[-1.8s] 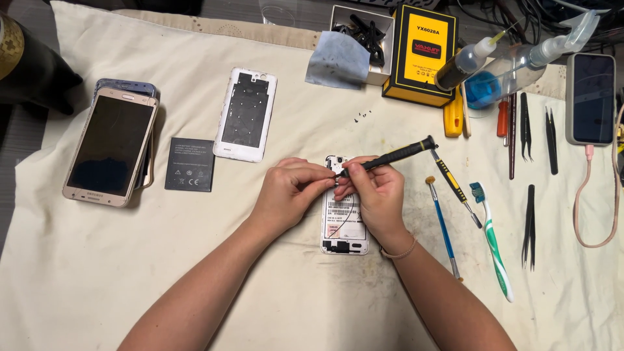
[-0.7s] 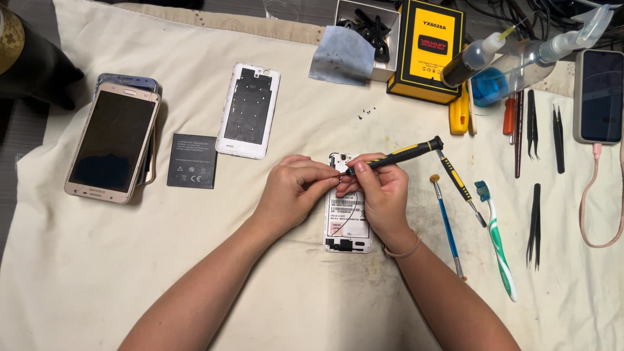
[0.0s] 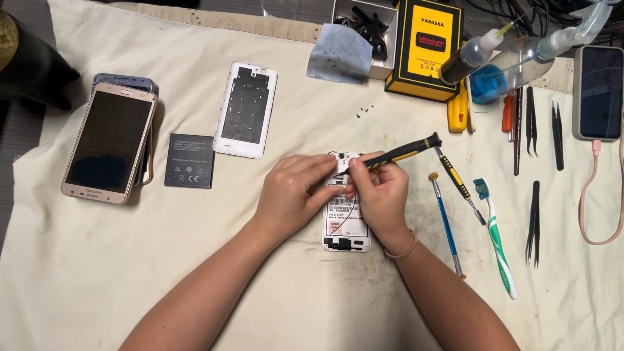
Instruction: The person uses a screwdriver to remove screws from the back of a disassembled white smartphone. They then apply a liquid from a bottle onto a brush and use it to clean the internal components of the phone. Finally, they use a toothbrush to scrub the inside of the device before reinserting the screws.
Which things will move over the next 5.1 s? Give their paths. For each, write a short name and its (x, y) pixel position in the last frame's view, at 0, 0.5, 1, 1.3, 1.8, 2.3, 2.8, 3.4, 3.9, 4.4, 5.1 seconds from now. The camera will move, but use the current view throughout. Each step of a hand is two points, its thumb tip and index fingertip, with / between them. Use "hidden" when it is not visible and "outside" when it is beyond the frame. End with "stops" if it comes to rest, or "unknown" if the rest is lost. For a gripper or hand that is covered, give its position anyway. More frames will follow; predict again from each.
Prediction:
black and yellow precision screwdriver: (394, 155) (425, 136) (419, 134) (394, 131) (392, 135) (394, 139) (393, 141) (391, 143) hidden hidden hidden
left hand: (339, 186)/(337, 163) (350, 202)/(349, 169) (347, 199)/(349, 169) (367, 164)/(374, 119) (406, 133)/(408, 128) (387, 143)/(420, 127) (396, 142)/(421, 141) (391, 129)/(416, 125) (361, 150)/(428, 123) (359, 149)/(424, 120) (361, 149)/(425, 117)
right hand: (352, 160)/(351, 166) (389, 140)/(388, 147) (383, 141)/(381, 146) (368, 145)/(369, 147) (386, 147)/(379, 134) (380, 151)/(381, 143) (373, 154)/(386, 149) (377, 156)/(377, 146) (377, 153)/(386, 145) (381, 151)/(382, 147) (378, 145)/(387, 138)

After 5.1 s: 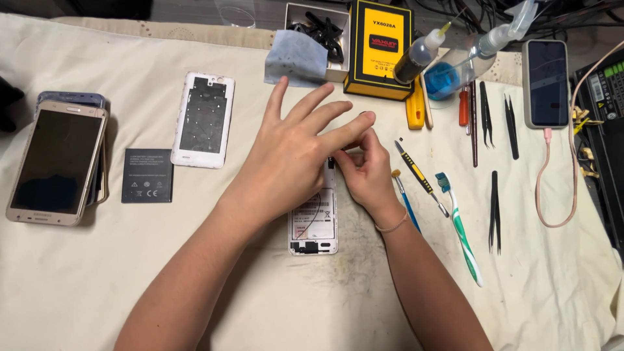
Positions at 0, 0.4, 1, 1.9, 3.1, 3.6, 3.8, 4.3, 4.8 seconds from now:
black and yellow precision screwdriver: hidden (387, 129) (361, 138) (362, 138) (389, 136) stops
tiny screw: hidden hidden hidden (317, 123) (330, 140) (328, 142) stops
left hand: (313, 153)/(369, 118) (294, 126)/(315, 96) (285, 133)/(300, 120) (287, 132)/(300, 119) (327, 152)/(330, 138) (322, 145)/(326, 140) stops
right hand: (336, 147)/(344, 140) (360, 134)/(367, 132) (339, 132)/(342, 119) (340, 134)/(343, 121) (370, 130)/(365, 130) (364, 133)/(361, 131) stops

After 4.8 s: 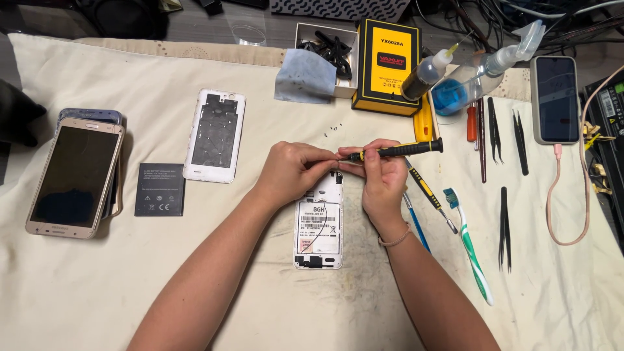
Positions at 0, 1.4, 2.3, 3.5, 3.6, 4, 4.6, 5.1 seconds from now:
black and yellow precision screwdriver: (395, 151) (392, 151) (386, 155) (382, 164) (382, 164) (382, 166) (378, 159) (379, 157)
tiny screw: (337, 161) hidden (332, 160) (328, 165) stops
left hand: (333, 162)/(339, 158) (331, 164)/(335, 163) (337, 175)/(335, 145) (326, 169)/(329, 163) (325, 169)/(328, 164) (324, 168)/(327, 165) (323, 169)/(325, 167) (325, 173)/(328, 158)
right hand: (372, 148)/(370, 149) (360, 150)/(363, 153) (359, 150)/(364, 152) (358, 157)/(360, 158) (357, 157)/(361, 157) (351, 159)/(358, 160) (343, 160)/(352, 157) (349, 157)/(354, 156)

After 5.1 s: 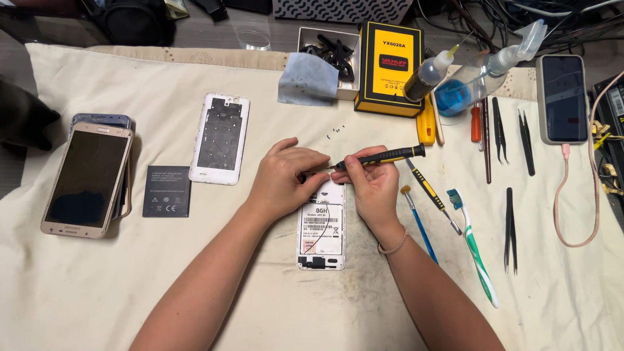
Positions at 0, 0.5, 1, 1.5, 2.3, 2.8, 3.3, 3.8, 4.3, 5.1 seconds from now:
black and yellow precision screwdriver: (379, 158) (380, 158) (379, 161) (381, 159) (382, 161) (380, 166) (381, 164) (374, 165) (350, 160) (327, 151)
tiny screw: (328, 169) (329, 167) (327, 170) (330, 168) (330, 168) (328, 168) (329, 167) (322, 170) (300, 174) hidden
left hand: (326, 174)/(329, 159) (323, 172)/(328, 167) (323, 172)/(326, 170) (330, 176)/(330, 162) (324, 171)/(330, 168) (322, 171)/(325, 169) (327, 174)/(328, 162) (292, 184)/(293, 170) (297, 199)/(297, 184) (294, 177)/(287, 143)
right hand: (350, 158)/(355, 158) (351, 157)/(356, 157) (345, 160)/(353, 162) (353, 155)/(358, 159) (352, 157)/(357, 159) (344, 161)/(353, 161) (350, 157)/(356, 162) (343, 160)/(351, 163) (314, 156)/(323, 164) (300, 161)/(304, 162)

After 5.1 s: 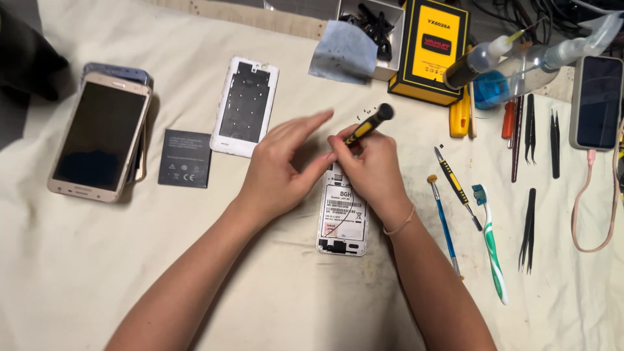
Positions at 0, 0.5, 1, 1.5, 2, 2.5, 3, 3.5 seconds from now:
black and yellow precision screwdriver: (364, 129) (355, 121) (348, 123) hidden hidden hidden hidden hidden
left hand: (334, 153)/(331, 115) (355, 116)/(372, 101) (361, 115)/(353, 112) (376, 130)/(362, 130) (386, 138)/(373, 135) (383, 132)/(369, 132) (376, 127)/(365, 128) (369, 122)/(357, 125)
right hand: (334, 137)/(337, 138) (341, 137)/(335, 122) (338, 142)/(341, 126) (340, 151)/(339, 114) (333, 145)/(343, 136) (346, 141)/(338, 134) (333, 150)/(334, 133) (341, 142)/(332, 131)

